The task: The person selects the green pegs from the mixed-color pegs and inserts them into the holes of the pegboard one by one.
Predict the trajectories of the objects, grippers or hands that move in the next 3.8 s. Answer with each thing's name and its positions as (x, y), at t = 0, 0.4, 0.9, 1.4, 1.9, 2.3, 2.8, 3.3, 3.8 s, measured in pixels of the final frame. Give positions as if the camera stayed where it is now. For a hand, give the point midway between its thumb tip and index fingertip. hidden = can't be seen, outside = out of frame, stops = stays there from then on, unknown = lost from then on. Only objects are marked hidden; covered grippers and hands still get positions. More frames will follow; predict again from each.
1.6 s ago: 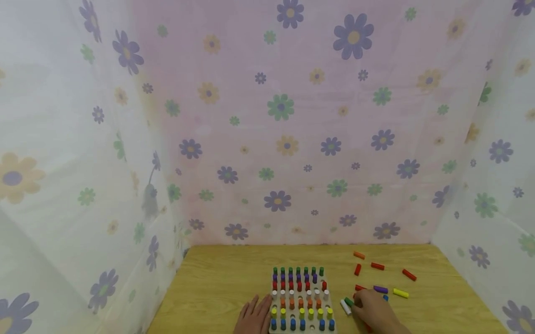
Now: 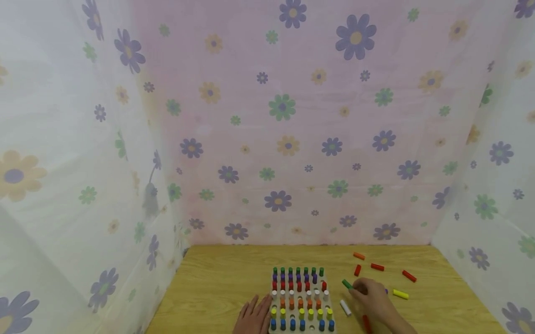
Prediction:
green cylindrical peg: (348, 285) (340, 282) (334, 281) (328, 278) (325, 278) (325, 279) (324, 279) (323, 280) hidden
right hand: (344, 291) (338, 285) (331, 281) (325, 278) (321, 278) (322, 279) (320, 278) (318, 275) unknown

